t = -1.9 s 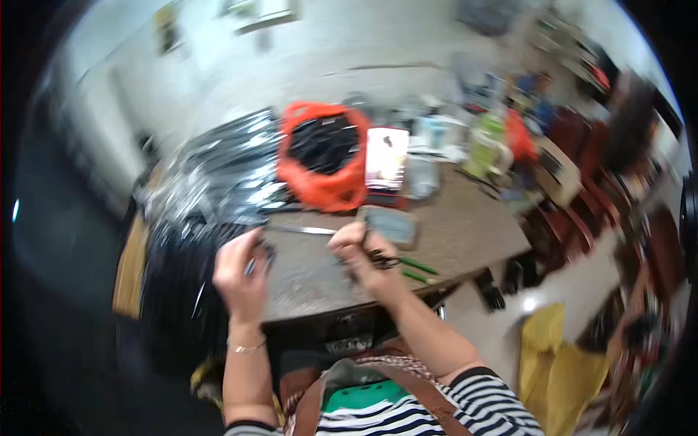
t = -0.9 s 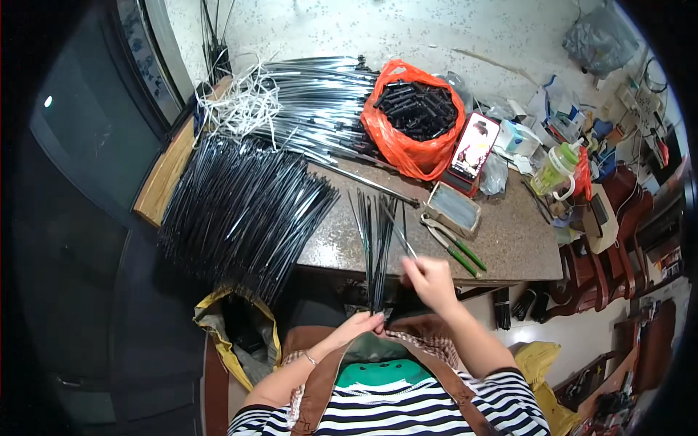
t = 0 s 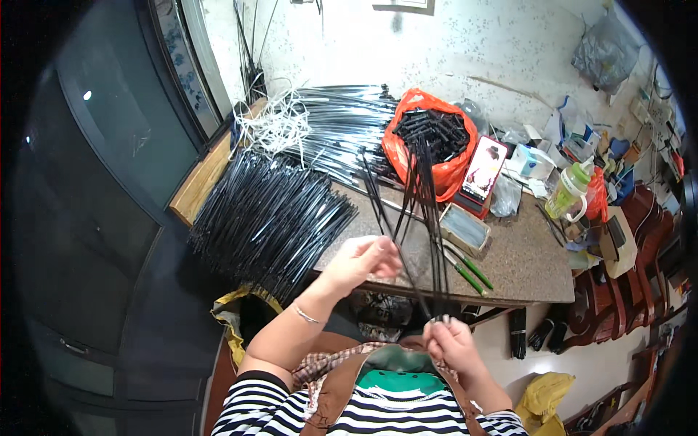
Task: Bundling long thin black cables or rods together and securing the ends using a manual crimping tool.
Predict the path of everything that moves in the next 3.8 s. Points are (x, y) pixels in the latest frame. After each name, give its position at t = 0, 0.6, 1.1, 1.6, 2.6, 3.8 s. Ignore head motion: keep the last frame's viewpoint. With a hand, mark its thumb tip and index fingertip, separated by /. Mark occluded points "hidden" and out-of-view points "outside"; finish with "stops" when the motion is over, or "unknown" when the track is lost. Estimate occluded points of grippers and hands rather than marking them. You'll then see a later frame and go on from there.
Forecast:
bundle of thin black umbrella ribs: (425, 240) (360, 211) (374, 208) (377, 207) (397, 245) (400, 237)
left hand: (392, 249)/(404, 260) (303, 115)/(311, 105) (375, 190)/(390, 187) (396, 203)/(411, 209) (402, 301)/(392, 293) (397, 260)/(406, 251)
right hand: (443, 333)/(435, 349) (433, 337)/(431, 352) (447, 299)/(433, 308) (421, 293)/(413, 288) (412, 212)/(413, 212) (398, 273)/(400, 276)

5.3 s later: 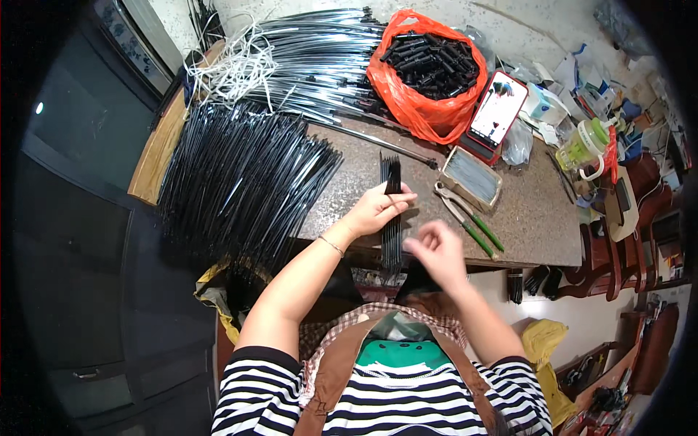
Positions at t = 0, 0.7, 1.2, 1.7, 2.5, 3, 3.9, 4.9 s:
bundle of thin black umbrella ribs: (392, 216) (394, 205) (397, 207) (398, 206) (401, 216) (400, 200) (401, 201) (384, 232)
short thin silver wire: hidden hidden hidden hidden hidden hidden (436, 189) (398, 232)
left hand: (417, 222)/(424, 212) (421, 235)/(431, 227) (422, 232)/(425, 227) (421, 225)/(425, 220) (429, 241)/(435, 231) (438, 211)/(447, 207) (437, 219)/(440, 216) (412, 256)/(412, 243)
right hand: (414, 255)/(427, 247) (425, 222)/(417, 199) (418, 213)/(425, 204) (421, 212)/(409, 197) (384, 200)/(392, 156) (492, 189)/(495, 185) (455, 215)/(447, 199) (424, 241)/(415, 229)

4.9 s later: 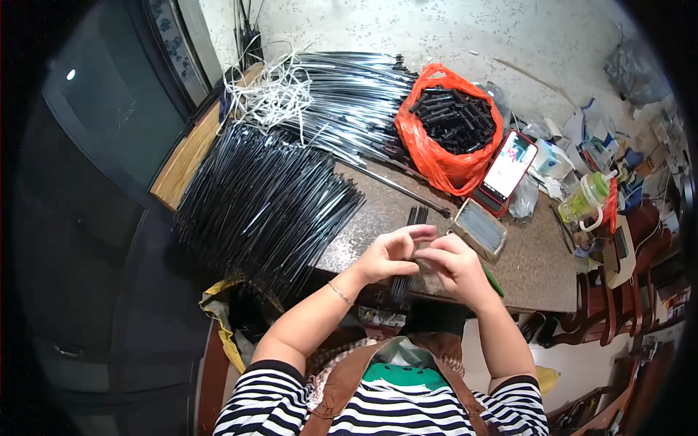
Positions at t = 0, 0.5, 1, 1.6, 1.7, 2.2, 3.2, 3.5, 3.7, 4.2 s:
bundle of thin black umbrella ribs: (408, 257) (417, 272) (419, 307) (388, 301) (390, 295) (389, 298) (381, 304) (380, 302) (381, 302) (380, 296)
short thin silver wire: (420, 258) (425, 302) (428, 340) (365, 362) (365, 354) (359, 356) (355, 360) (357, 356) (354, 358) (354, 352)
short thin silver wire: hidden hidden hidden (438, 256) (439, 251) (431, 251) (429, 254) (438, 262) (440, 281) (429, 272)
left hand: (430, 280)/(431, 269) (409, 334)/(448, 325) (423, 334)/(442, 299) (403, 335)/(415, 299) (404, 330)/(416, 295) (403, 329)/(414, 296) (400, 331)/(410, 301) (396, 334)/(410, 300) (395, 335)/(410, 301) (396, 329)/(410, 294)
right hand: (442, 267)/(435, 257) (420, 260)/(414, 235) (492, 232)/(492, 228) (454, 278)/(450, 269) (453, 277)/(449, 269) (441, 276)/(439, 268) (456, 269)/(454, 263) (455, 284)/(458, 273) (459, 299)/(462, 289) (452, 283)/(449, 277)

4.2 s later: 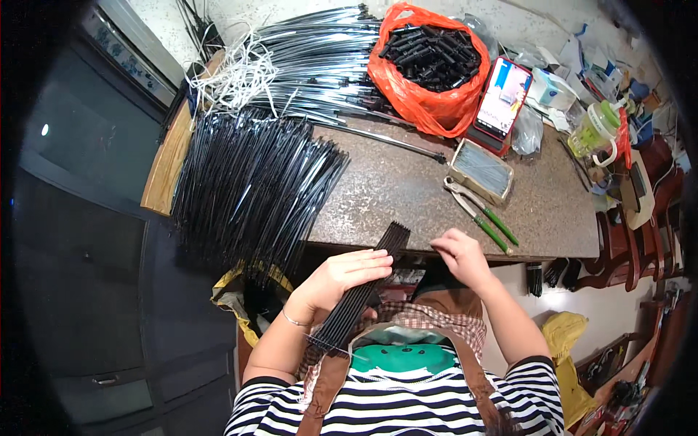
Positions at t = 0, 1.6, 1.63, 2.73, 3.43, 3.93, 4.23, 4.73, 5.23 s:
bundle of thin black umbrella ribs: (362, 287) (567, 193) (572, 215) (504, 366) (561, 305) (532, 245) (548, 246) (516, 308) (379, 288)
metal umbrella shaft with black notched tip: (387, 140) (384, 55) (370, 52) (431, 254) (470, 207) (460, 187) (458, 175) (445, 220) (380, 255)
short thin silver wire: (340, 350) (518, 290) (517, 326) hidden hidden hidden hidden hidden hidden
short thin silver wire: (421, 250) (573, 107) (580, 117) (591, 271) (573, 197) (576, 89) (578, 147) (558, 252) (400, 290)
left hand: (385, 321)/(395, 280) (419, 58)/outside (409, 32)/outside (515, 369)/(503, 319) (577, 268)/(593, 178) (585, 214)/(576, 108) (614, 226)/(594, 108) (546, 342)/(543, 233) (433, 294)/(407, 294)
right hand: (448, 259)/(443, 252) (615, 180)/(597, 135) (624, 192)/(606, 145) (536, 327)/(575, 266) (619, 297)/(643, 214) (583, 172)/(578, 114) (600, 226)/(600, 180) (537, 337)/(563, 310) (426, 312)/(438, 309)

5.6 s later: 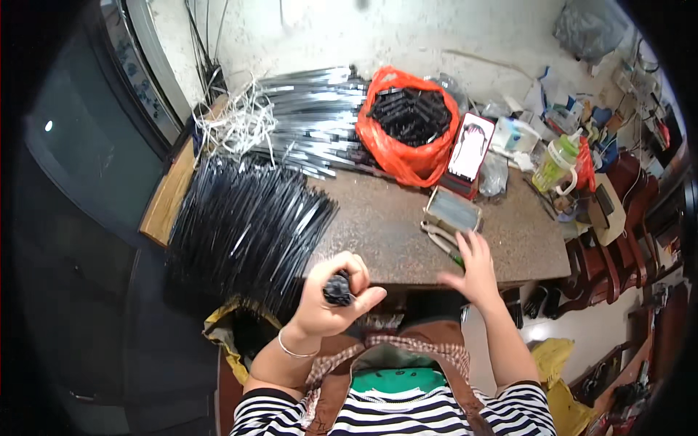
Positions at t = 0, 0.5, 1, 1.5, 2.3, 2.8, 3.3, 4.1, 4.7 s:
bundle of thin black umbrella ribs: (338, 292) (333, 272) (320, 288) (313, 292) (308, 286) (316, 289) (321, 291) (347, 262) (321, 265)
metal umbrella shaft with black notched tip: (338, 290) (333, 269) (321, 283) (314, 286) (310, 279) (317, 284) (322, 284) (345, 258) (314, 259)
green-handled crimping pliers: (449, 245) (416, 289) (396, 312) (383, 319) (385, 295) (368, 327) (381, 315) (493, 273) (493, 273)
left hand: (388, 305)/(362, 302) (375, 287)/(355, 283) (360, 299)/(340, 296) (355, 307)/(341, 293) (364, 311)/(342, 248) (374, 308)/(351, 291) (379, 300)/(355, 270) (388, 273)/(374, 255) (354, 262)/(335, 238)
right hand: (454, 287)/(467, 245) (437, 354)/(441, 340) (449, 353)/(444, 338) (432, 348)/(422, 331) (436, 313)/(429, 290) (390, 374)/(380, 369) (403, 350)/(401, 340) (465, 299)/(462, 281) (538, 389)/(530, 393)

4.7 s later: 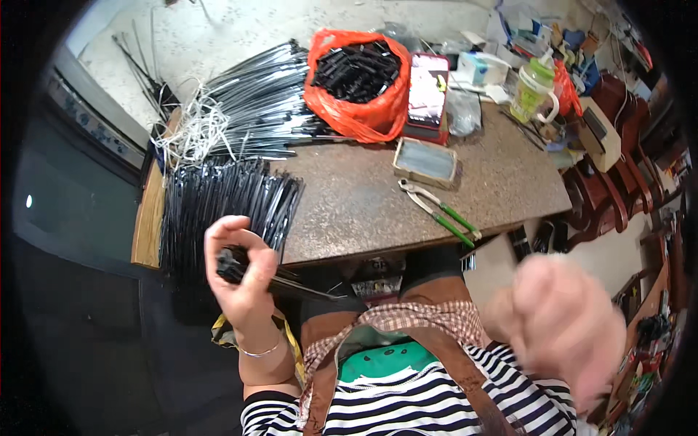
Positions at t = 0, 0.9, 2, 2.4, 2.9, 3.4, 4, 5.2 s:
bundle of thin black umbrella ribs: (242, 269) (343, 249) (379, 191) (347, 241) (361, 230) (345, 228) (338, 229) (339, 245)
metal umbrella shaft with black notched tip: (233, 265) (372, 201) (400, 118) (332, 155) (382, 166) (325, 166) (325, 187) (384, 205)
black plastic umbrella runner: hidden hidden (359, 10) outside (397, 123) (318, 149) (323, 181) (392, 198)
short thin silver wire: (335, 289) hidden (342, 166) (310, 190) hidden hidden hidden hidden
left hand: (276, 258)/(251, 237) (370, 256)/(369, 227) (368, 37)/(354, 9) (303, 44)/outside (347, 224)/(278, 82) (346, 200)/(314, 171) (348, 220)/(309, 187) (340, 287)/(324, 270)
right hand: (515, 396)/(501, 403) (380, 250)/(369, 235) (397, 192)/(405, 184) (355, 226)/(365, 210) (382, 206)/(402, 179) (362, 216)/(361, 188) (363, 219)/(357, 194) (409, 228)/(403, 195)

